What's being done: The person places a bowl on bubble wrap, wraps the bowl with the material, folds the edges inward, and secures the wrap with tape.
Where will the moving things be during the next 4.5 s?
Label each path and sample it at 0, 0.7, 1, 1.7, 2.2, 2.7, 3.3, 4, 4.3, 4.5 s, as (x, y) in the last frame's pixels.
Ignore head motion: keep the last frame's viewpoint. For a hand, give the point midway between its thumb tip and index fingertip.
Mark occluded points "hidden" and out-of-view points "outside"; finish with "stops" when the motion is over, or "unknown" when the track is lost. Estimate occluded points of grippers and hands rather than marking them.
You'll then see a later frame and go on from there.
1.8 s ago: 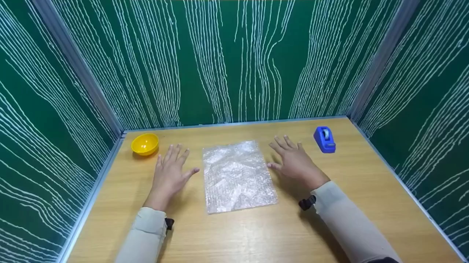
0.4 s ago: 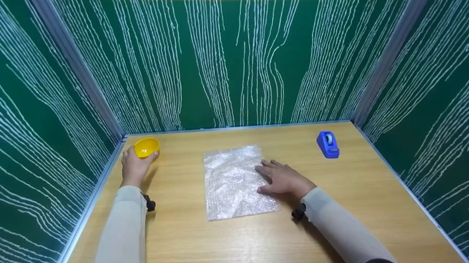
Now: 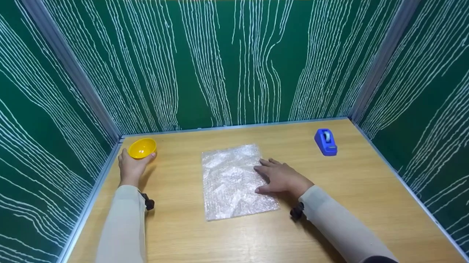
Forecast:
small yellow bowl: (142, 148) (142, 147) (142, 148) (144, 148) (151, 149) (165, 149) (201, 155) (231, 170) stops
left hand: (147, 150) (147, 148) (148, 149) (151, 152) (158, 150) (173, 149) (210, 154) (239, 167) stops

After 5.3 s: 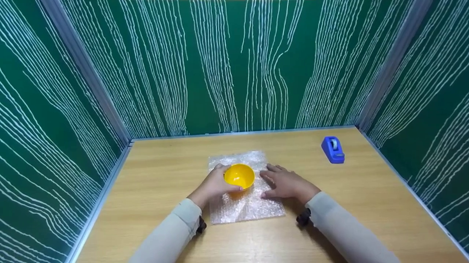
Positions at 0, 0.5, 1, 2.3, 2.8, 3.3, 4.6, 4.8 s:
right hand: (269, 182) (275, 192) (285, 204) (276, 188) (263, 176) (253, 171) (270, 151) (271, 153)

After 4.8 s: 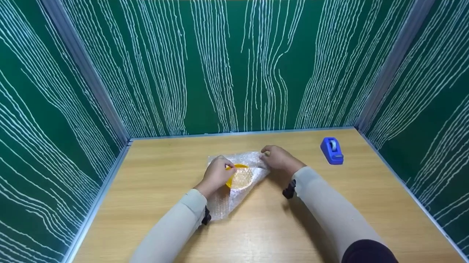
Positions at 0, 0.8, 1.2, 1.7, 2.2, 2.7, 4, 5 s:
left hand: (245, 168) (244, 169) (244, 170) (244, 170) (244, 169) (244, 168) (231, 160) (220, 160)
right hand: (270, 154) (270, 159) (270, 160) (272, 153) (268, 147) (260, 156) (255, 181) (254, 183)

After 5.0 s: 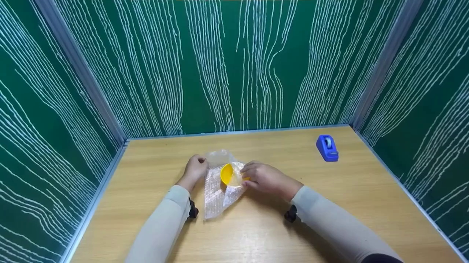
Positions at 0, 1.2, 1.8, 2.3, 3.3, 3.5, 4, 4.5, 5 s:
left hand: (216, 159) (245, 169) (246, 174) (237, 179) (221, 208) (221, 207) (222, 212) (223, 193) (233, 175)

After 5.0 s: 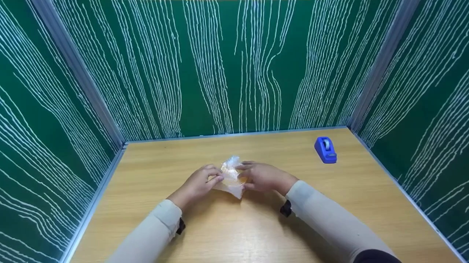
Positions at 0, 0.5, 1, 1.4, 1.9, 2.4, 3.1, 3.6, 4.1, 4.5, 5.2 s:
left hand: (233, 177) (236, 171) (239, 172) (240, 172) (239, 173) (239, 170) (246, 181) stops
right hand: (250, 180) (248, 179) (255, 183) (255, 180) (247, 174) (247, 175) (247, 176) (249, 170) (270, 154) (298, 142) (335, 138)

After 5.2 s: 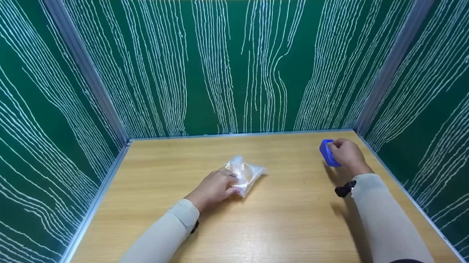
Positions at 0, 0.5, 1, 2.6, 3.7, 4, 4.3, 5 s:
right hand: (341, 141) (349, 148) (349, 152) (352, 152) (356, 155) (358, 155) (357, 155) (355, 157)

